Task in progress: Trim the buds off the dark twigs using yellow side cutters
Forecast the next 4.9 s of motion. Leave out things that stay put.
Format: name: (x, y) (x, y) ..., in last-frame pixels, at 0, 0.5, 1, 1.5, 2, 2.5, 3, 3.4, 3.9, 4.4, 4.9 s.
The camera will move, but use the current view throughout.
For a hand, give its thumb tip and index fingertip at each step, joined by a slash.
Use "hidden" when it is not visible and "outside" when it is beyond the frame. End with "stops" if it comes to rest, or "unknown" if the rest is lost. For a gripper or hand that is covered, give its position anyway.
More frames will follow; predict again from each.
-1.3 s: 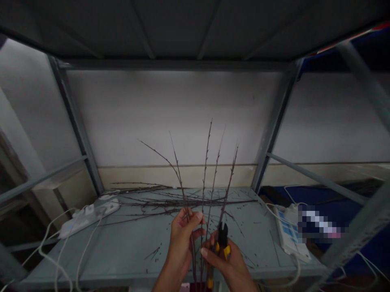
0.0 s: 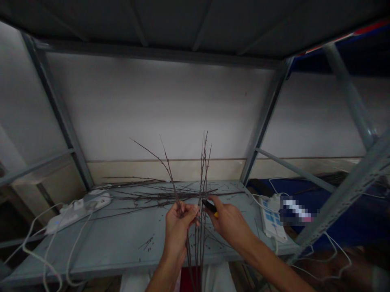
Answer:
yellow-handled side cutters: (214, 213) (223, 195) (225, 192) (228, 185) (221, 187) (224, 189) (219, 194) (223, 194) (224, 199) (225, 201) (222, 203)
dark branched twig: (197, 232) (200, 232) (202, 231) (201, 224) (199, 220) (195, 224) (200, 243) (204, 237) (202, 238) (203, 235) (202, 232)
left hand: (198, 206)/(185, 214) (201, 212)/(189, 220) (208, 210)/(198, 216) (209, 209)/(205, 205) (209, 210)/(203, 209) (203, 204)/(197, 203) (192, 220)/(192, 216) (198, 242)/(182, 230) (198, 223)/(188, 225) (197, 210)/(189, 218) (200, 204)/(189, 210)
right hand: (214, 210)/(209, 201) (203, 192)/(207, 190) (208, 185)/(209, 189) (214, 197)/(223, 180) (214, 199)/(220, 179) (208, 185)/(209, 192) (202, 193)/(209, 194) (206, 192)/(212, 193) (207, 196)/(214, 199) (208, 200)/(214, 203) (206, 204)/(211, 207)

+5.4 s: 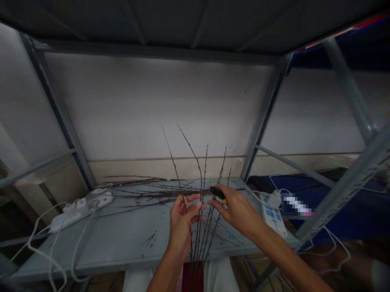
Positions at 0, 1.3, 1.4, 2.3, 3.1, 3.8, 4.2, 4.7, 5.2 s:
yellow-handled side cutters: (222, 200) (215, 189) (212, 195) (209, 198) (215, 181) (214, 176) (216, 178) (216, 179) (220, 175)
dark branched twig: (202, 228) (196, 227) (196, 228) (200, 238) (198, 226) (196, 223) (200, 221) (192, 223) (190, 223)
left hand: (199, 202)/(191, 203) (196, 204)/(185, 213) (196, 204)/(186, 210) (197, 209)/(183, 216) (198, 208)/(190, 212) (200, 198)/(195, 202) (203, 190)/(200, 192) (198, 182)/(200, 184) (194, 181)/(195, 185)
right hand: (212, 200)/(213, 189) (198, 195)/(203, 192) (197, 202)/(202, 192) (202, 213)/(202, 184) (197, 185)/(201, 183) (199, 177)/(201, 180) (200, 178)/(203, 180) (202, 177)/(204, 178) (213, 175)/(218, 174)

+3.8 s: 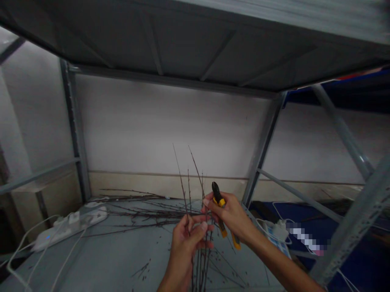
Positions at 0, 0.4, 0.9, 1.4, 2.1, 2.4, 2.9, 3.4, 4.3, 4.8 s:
yellow-handled side cutters: (220, 201) (222, 203) (222, 204) (225, 199) (211, 205) (227, 199) (227, 186) (224, 188) (223, 192) (220, 192)
dark branched twig: (201, 253) (205, 252) (197, 253) (194, 253) (192, 253) (194, 253) (193, 251) (188, 254) (187, 253) (188, 256)
left hand: (206, 224)/(200, 229) (209, 215)/(205, 217) (204, 206)/(205, 208) (199, 205)/(200, 208) (202, 209)/(200, 210) (198, 206)/(197, 209) (203, 204)/(203, 203) (201, 201)/(200, 200) (200, 198)/(201, 198) (197, 207)/(197, 203)
right hand: (205, 200)/(206, 203) (206, 202)/(208, 204) (208, 200)/(209, 201) (218, 199)/(223, 198) (221, 206)/(211, 194) (208, 197)/(210, 195) (209, 184)/(212, 184) (213, 201)/(223, 188) (206, 191)/(209, 194) (205, 188)/(207, 191)

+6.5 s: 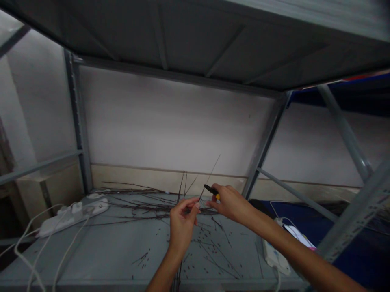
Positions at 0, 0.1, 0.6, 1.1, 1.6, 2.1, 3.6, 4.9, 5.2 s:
yellow-handled side cutters: (216, 194) (215, 194) (210, 194) (211, 192) (211, 189) (202, 190) (200, 200) hidden (232, 234)
dark branched twig: (182, 245) (181, 246) (179, 246) (177, 246) (174, 244) (179, 236) (190, 231) (197, 246) (197, 242)
left hand: (199, 203)/(199, 200) (199, 203)/(199, 201) (197, 205)/(198, 202) (197, 203)/(198, 201) (187, 203)/(187, 199) (178, 212)/(178, 204) (184, 216)/(188, 210) (191, 194)/(195, 198) (190, 196)/(194, 198)
right hand: (209, 203)/(212, 195) (208, 204)/(211, 197) (204, 203)/(210, 201) (199, 198)/(213, 200) (197, 194)/(209, 201) (188, 187)/(191, 189) (187, 191)/(185, 199) unknown

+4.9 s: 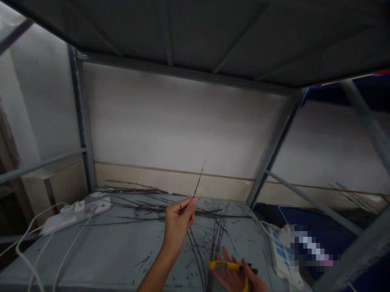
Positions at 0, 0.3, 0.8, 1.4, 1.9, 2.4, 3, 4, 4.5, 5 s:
yellow-handled side cutters: hidden (240, 244) (235, 207) (234, 196) (231, 193) (231, 194) (228, 193) (212, 207) stops
dark branched twig: (204, 258) (203, 254) (207, 260) (207, 259) (205, 258) (205, 257) (204, 258) (199, 247) (195, 221) (192, 214)
left hand: (197, 199)/(201, 203) (196, 201)/(200, 203) (202, 212)/(203, 204) (203, 213)/(205, 206) (201, 213)/(204, 206) (200, 213)/(201, 205) (199, 212)/(200, 205) (174, 198)/(181, 198) (197, 170)/(185, 178) (200, 166)/(183, 176)

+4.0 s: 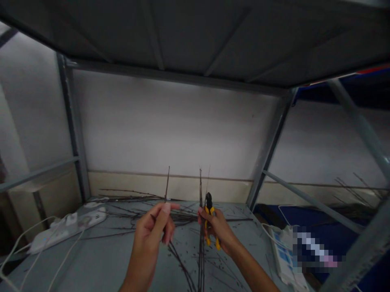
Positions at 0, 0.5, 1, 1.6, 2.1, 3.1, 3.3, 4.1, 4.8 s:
yellow-handled side cutters: (210, 213) (206, 213) (206, 213) (225, 174) (225, 168) (224, 169) (222, 171) (216, 168) (217, 168)
dark branched twig: (196, 258) (190, 230) (188, 223) (190, 232) (186, 232) (184, 233) (183, 234) (177, 235) (176, 237)
left hand: (167, 207)/(176, 206) (191, 175)/(179, 184) (193, 171)/(177, 182) (199, 178)/(183, 190) (201, 180)/(183, 191) (201, 181)/(183, 192) (199, 181)/(183, 193) (194, 180)/(186, 190) (195, 182)/(181, 194)
right hand: (199, 207)/(200, 218) (192, 210)/(189, 220) (193, 206)/(191, 216) (213, 173)/(219, 176) (215, 172)/(223, 174) (211, 172)/(225, 179) (209, 173)/(222, 181) (206, 173)/(220, 177) (204, 173)/(220, 178)

